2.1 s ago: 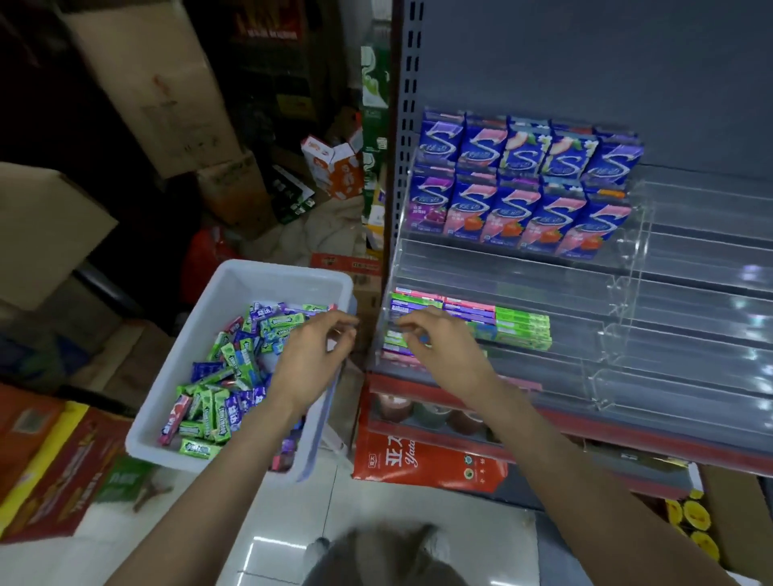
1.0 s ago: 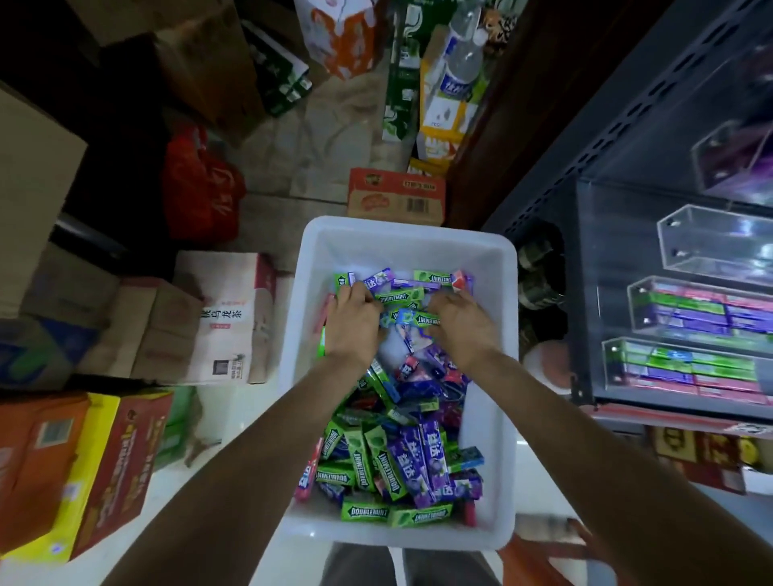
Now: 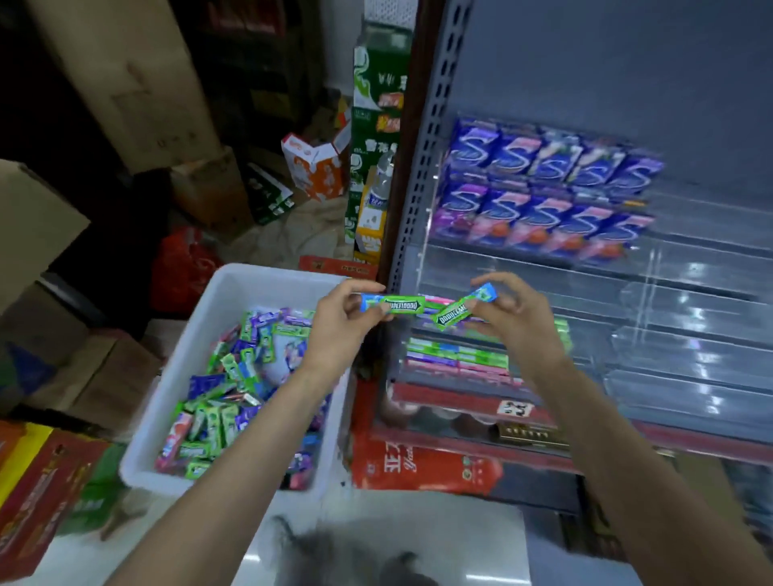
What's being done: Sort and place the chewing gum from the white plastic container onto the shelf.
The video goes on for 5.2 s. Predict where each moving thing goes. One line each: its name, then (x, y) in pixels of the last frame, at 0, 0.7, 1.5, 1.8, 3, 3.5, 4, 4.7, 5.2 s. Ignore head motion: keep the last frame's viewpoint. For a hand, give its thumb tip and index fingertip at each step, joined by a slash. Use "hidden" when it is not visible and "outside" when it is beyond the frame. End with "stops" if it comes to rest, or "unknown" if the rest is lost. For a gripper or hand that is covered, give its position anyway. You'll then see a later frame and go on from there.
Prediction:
green Doublemint gum pack with blue end: (393, 303) (490, 350) (495, 348) (512, 351) (559, 373) (538, 372) stops
green Doublemint gum pack with blue end: (465, 306) (550, 366) (528, 377) (536, 378) stops
left hand: (379, 304)/(379, 292) (485, 348)/(493, 337) (491, 346)/(498, 334) (499, 349)/(509, 336) (517, 382)/(537, 355) (514, 381)/(534, 352) (520, 382)/(532, 355) (358, 338)/(361, 328) (243, 320)/(254, 307)
right hand: (459, 303)/(464, 285) (563, 367)/(553, 354) (543, 375)/(527, 367) (565, 362)/(548, 352) (568, 377)/(557, 361) (574, 381)/(563, 372) (561, 381)/(560, 373) (409, 345)/(399, 336) (301, 324)/(308, 304)

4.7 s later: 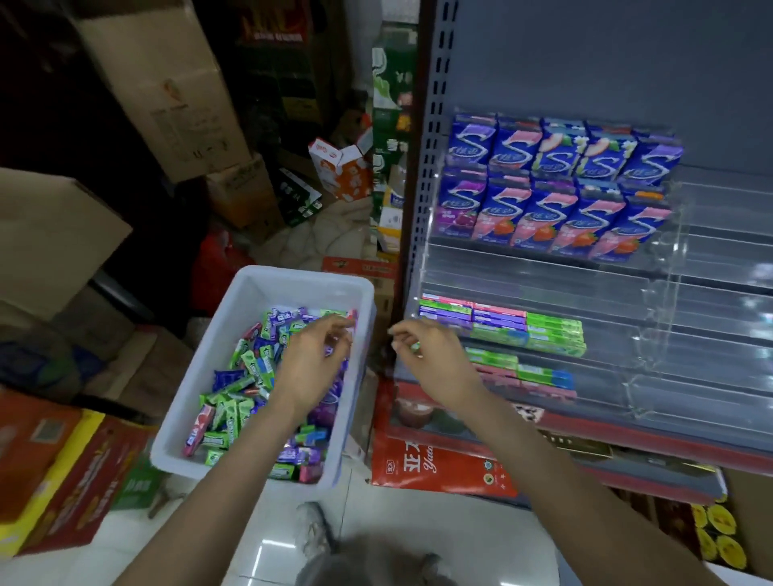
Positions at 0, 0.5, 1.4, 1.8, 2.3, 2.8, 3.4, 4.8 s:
purple Extra gum pack: hidden (265, 302) (261, 271) (364, 266) (529, 332) (535, 343) (541, 358) (545, 361)
purple Extra gum pack: hidden (306, 315) (309, 281) (425, 279) (582, 360) (547, 361) (565, 360) (557, 364)
left hand: (355, 335)/(359, 325) (258, 317)/(268, 305) (262, 285)/(266, 273) (352, 277)/(355, 261) (494, 331)/(504, 314) (498, 342)/(507, 327) (504, 352)/(511, 334) (517, 360)/(512, 360)
right hand: (404, 342)/(396, 333) (312, 322)/(319, 303) (323, 289)/(318, 288) (436, 285)/(427, 275) (608, 365)/(597, 354) (582, 401)/(568, 371) (596, 379)/(582, 361) (579, 384)/(566, 356)

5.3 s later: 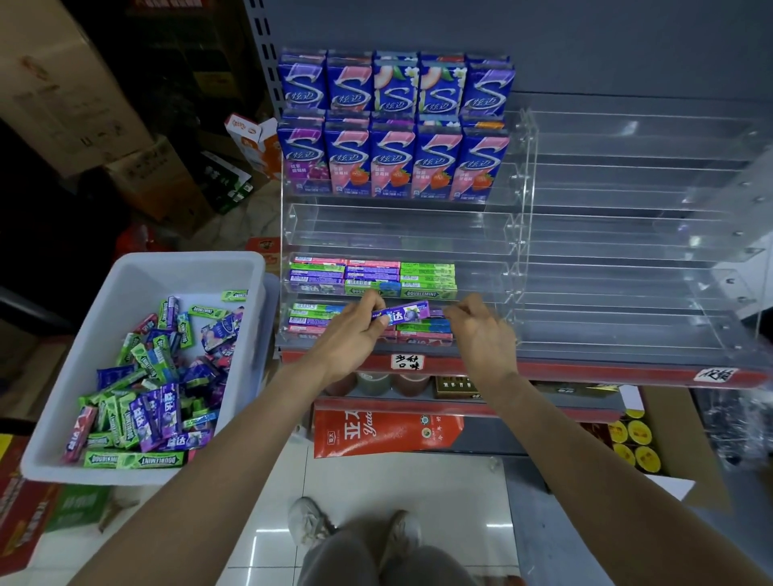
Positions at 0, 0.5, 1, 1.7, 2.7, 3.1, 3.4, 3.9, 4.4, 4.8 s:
purple Extra gum pack: (402, 313) (385, 308) (437, 309) (550, 336) (542, 337) stops
blue and pink Stride gum box: hidden hidden hidden hidden hidden hidden hidden (121, 383) (165, 344) (121, 331)
left hand: (389, 312)/(383, 317) (373, 306)/(371, 302) (415, 303)/(411, 298) (517, 329)/(505, 307) (432, 309)/(433, 292) (147, 366)/(153, 349) (153, 420)/(153, 377) (134, 387)/(137, 361) (163, 353)/(165, 328) (131, 333)/(121, 329)
right hand: (466, 357)/(453, 333) (441, 330)/(444, 310) (462, 311)/(461, 284) (574, 333)/(563, 326) (477, 309)/(462, 297) (217, 334)/(209, 324) (175, 379)/(176, 351) (200, 366)/(201, 343) (164, 332)/(164, 318) (224, 331)/(218, 308)

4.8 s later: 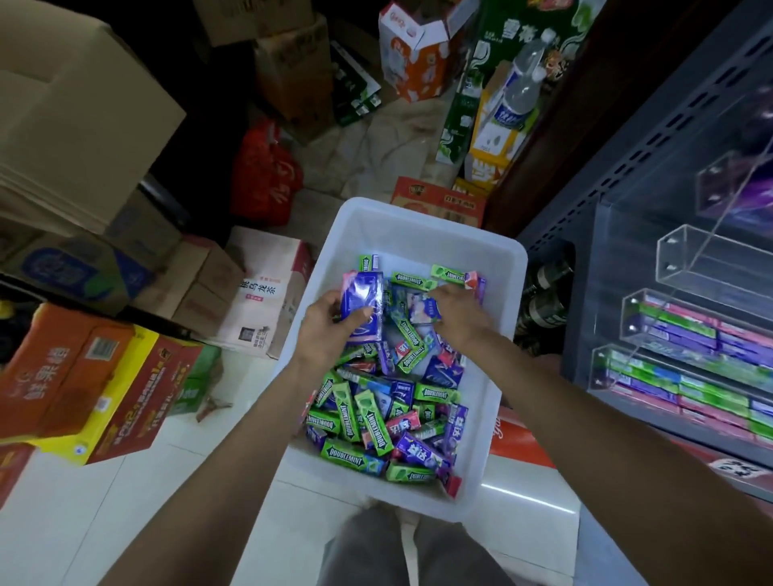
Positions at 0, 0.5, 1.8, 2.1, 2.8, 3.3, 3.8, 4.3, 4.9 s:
blue and pink Stride gum box: (362, 306) (347, 301) outside outside (711, 215) outside (756, 258) (749, 257) (750, 262)
blue floral Stride gum box: (424, 308) (428, 282) outside outside outside outside stops
left hand: (370, 310)/(363, 304) (354, 300)/(345, 293) outside outside (732, 186)/(710, 145) outside (748, 253)/(748, 189) (755, 251)/(749, 194) (525, 301)/(532, 290)
right hand: (441, 320)/(431, 286) (418, 298)/(436, 269) outside outside outside outside outside outside (612, 311)/(605, 287)

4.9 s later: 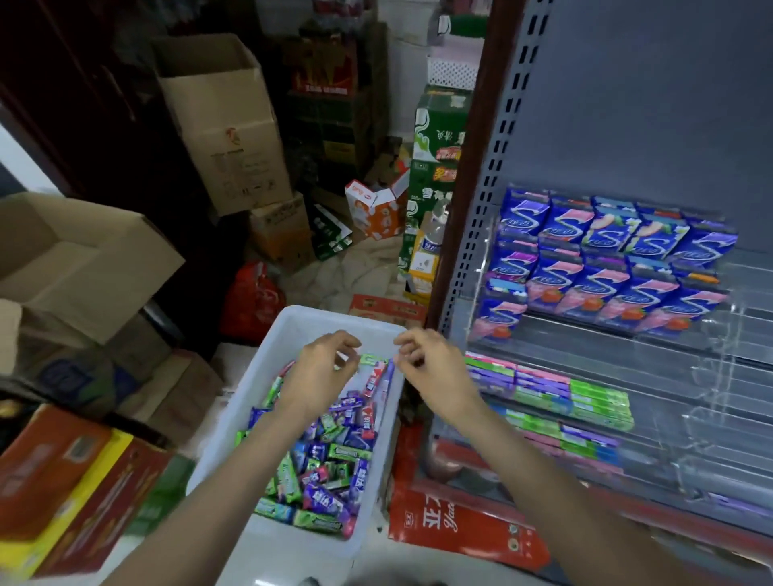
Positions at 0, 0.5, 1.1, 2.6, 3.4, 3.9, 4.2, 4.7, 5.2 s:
light blue lychee Stride gum box: hidden hidden (284, 411) (310, 331) (495, 297) (456, 304) (479, 302) (565, 315) (565, 308)
blue and purple Stride gum box: hidden hidden (342, 436) (363, 346) (598, 310) (537, 320) (540, 321) (535, 326) (529, 332)
left hand: (360, 353)/(365, 346) (267, 415)/(285, 400) (268, 411)/(284, 397) (273, 316)/(280, 310) (473, 282)/(470, 267) (429, 285)/(428, 270) (454, 282)/(458, 265) (577, 353)/(594, 308) (500, 321)/(513, 281)
right hand: (403, 352)/(401, 338) (327, 428)/(335, 398) (347, 432)/(341, 417) (374, 337)/(380, 330) (597, 299)/(599, 270) (545, 308)/(536, 274) (552, 313)/(545, 277) (589, 301)/(588, 284) (583, 305)/(597, 279)

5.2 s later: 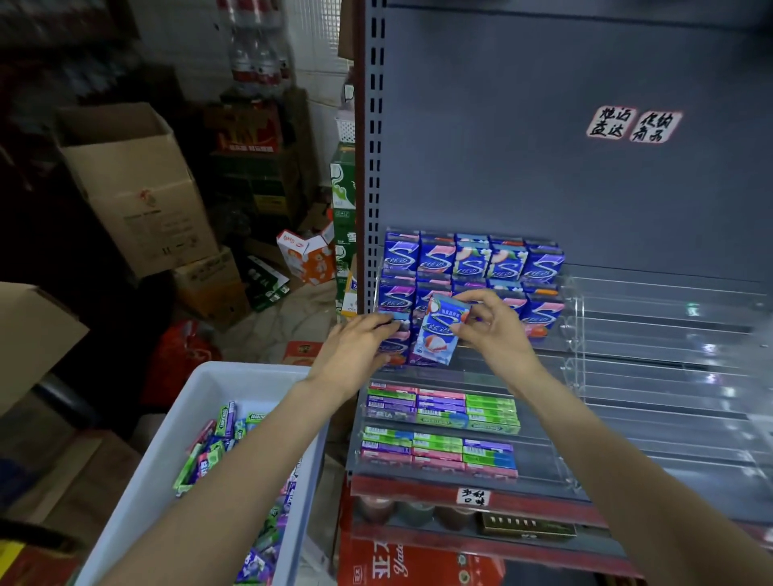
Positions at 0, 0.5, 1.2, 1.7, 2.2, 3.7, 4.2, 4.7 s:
light blue lychee Stride gum box: (441, 330) (428, 352) stops
dark blue Stride gum box: hidden hidden hidden hidden (235, 513) (242, 482) (240, 472) (296, 385)
blue and red Stride gum box: hidden hidden hidden hidden hidden (210, 504) (199, 487) (243, 385)
left hand: (391, 349)/(399, 312) (388, 346)/(399, 311) (262, 446)/(266, 440) (180, 541)/(194, 497) (191, 540)/(199, 484) (202, 493)/(209, 477) (194, 478)/(196, 466) (217, 373)/(218, 370)
right hand: (450, 325)/(454, 302) (440, 348)/(435, 326) (325, 427)/(313, 415) (233, 516)/(237, 480) (236, 512)/(248, 502) (254, 469)/(255, 461) (256, 457)/(255, 451) (309, 387)/(313, 369)

